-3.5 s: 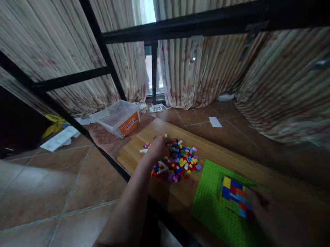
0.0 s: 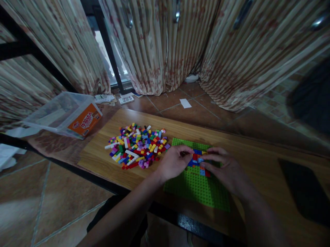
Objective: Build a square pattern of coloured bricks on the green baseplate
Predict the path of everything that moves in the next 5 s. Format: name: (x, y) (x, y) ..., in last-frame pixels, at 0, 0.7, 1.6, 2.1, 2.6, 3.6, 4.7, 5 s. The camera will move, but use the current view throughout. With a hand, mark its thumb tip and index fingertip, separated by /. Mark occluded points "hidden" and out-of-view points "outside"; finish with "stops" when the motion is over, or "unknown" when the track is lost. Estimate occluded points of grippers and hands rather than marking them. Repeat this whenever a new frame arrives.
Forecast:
left hand: (193, 156)/(196, 157) (197, 159)/(201, 161) (194, 158)/(200, 158) (195, 159)/(201, 159) (188, 156)/(194, 156) (154, 148)/(157, 149) (193, 150)/(196, 152) (195, 156)/(201, 156)
right hand: (201, 162)/(199, 160) (201, 162)/(199, 160) (207, 156)/(205, 153) (202, 158)/(205, 153) (204, 159)/(205, 154) (204, 157)/(204, 153) (205, 155)/(201, 154) (204, 157)/(199, 158)

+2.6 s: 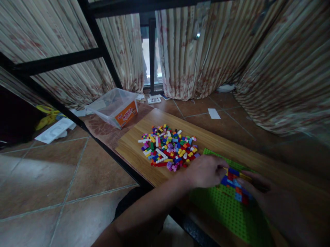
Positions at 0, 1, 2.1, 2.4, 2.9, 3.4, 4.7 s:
left hand: (223, 171)/(229, 173) (184, 152)/(186, 154) (230, 166)/(233, 170) (231, 174)/(238, 175) (232, 174)/(239, 177) (231, 175)/(239, 180) (221, 165)/(227, 160)
right hand: (239, 180)/(240, 174) (241, 177)/(239, 173) (246, 176)/(238, 174) (243, 178)/(234, 177) (245, 178)/(236, 176) (243, 178)/(236, 177) (228, 187)/(230, 169)

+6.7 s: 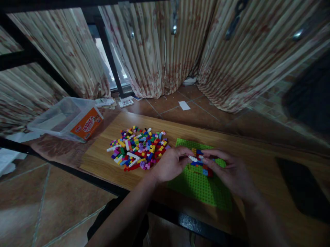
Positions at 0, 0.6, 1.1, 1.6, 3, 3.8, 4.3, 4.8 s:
white brick: (193, 158) (205, 167) stops
left hand: (192, 160)/(195, 160) (193, 161)/(197, 160) (196, 163)/(200, 163) (200, 163)/(201, 166) (152, 134)/(156, 130) (162, 133)/(161, 134) (203, 158)/(200, 158) (205, 157)/(203, 159)
right hand: (203, 160)/(201, 154) (208, 168)/(207, 171) (206, 165)/(207, 167) (205, 164)/(207, 168) (218, 158)/(216, 160) (215, 158)/(212, 160) (205, 160)/(202, 157) (208, 160)/(204, 158)

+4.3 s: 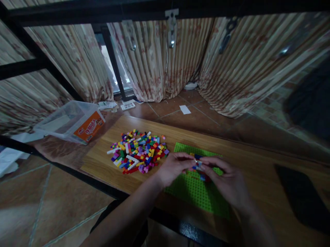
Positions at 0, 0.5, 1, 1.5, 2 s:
small white brick: (199, 162) (203, 163) (207, 165) stops
right hand: (201, 165)/(199, 162) (205, 166)/(201, 163) (206, 166)/(206, 165) stops

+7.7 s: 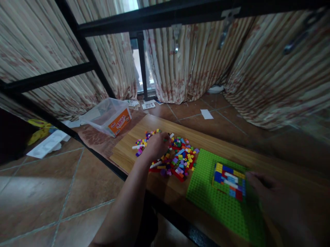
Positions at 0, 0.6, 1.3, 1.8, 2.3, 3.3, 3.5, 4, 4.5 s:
small orange brick: hidden (223, 166) (268, 170) (259, 170) (252, 169) (247, 171) (245, 172) stops
left hand: (169, 143)/(171, 143) (224, 171)/(224, 172) (215, 173)/(219, 176) (225, 176)/(228, 179) (226, 175)/(226, 176) (226, 173)/(230, 169) stops
right hand: (246, 174)/(247, 176) (226, 172)/(221, 168) (273, 171)/(264, 165) (260, 170)/(256, 166) (253, 169)/(248, 166) (248, 170)/(246, 168) (245, 172)/(244, 169) (246, 174)/(243, 171) (246, 174)/(243, 172)

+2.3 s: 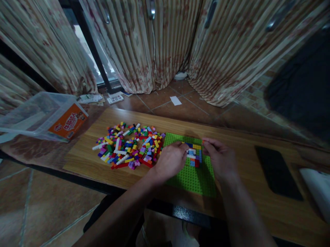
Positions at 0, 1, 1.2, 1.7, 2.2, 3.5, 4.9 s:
small orange brick: (203, 141) (200, 144) (199, 145) (199, 146) (200, 147) (195, 153) hidden
left hand: (186, 152)/(187, 153) (186, 150)/(189, 146) (187, 150)/(189, 146) (186, 150)/(189, 146) (186, 150)/(189, 145) (186, 149)/(189, 146) (186, 149)/(190, 148)
right hand: (203, 141)/(201, 140) (200, 143)/(200, 142) (198, 145)/(198, 143) (199, 147)/(198, 145) (199, 147)/(198, 146) (196, 154)/(194, 153) (196, 155)/(195, 155)

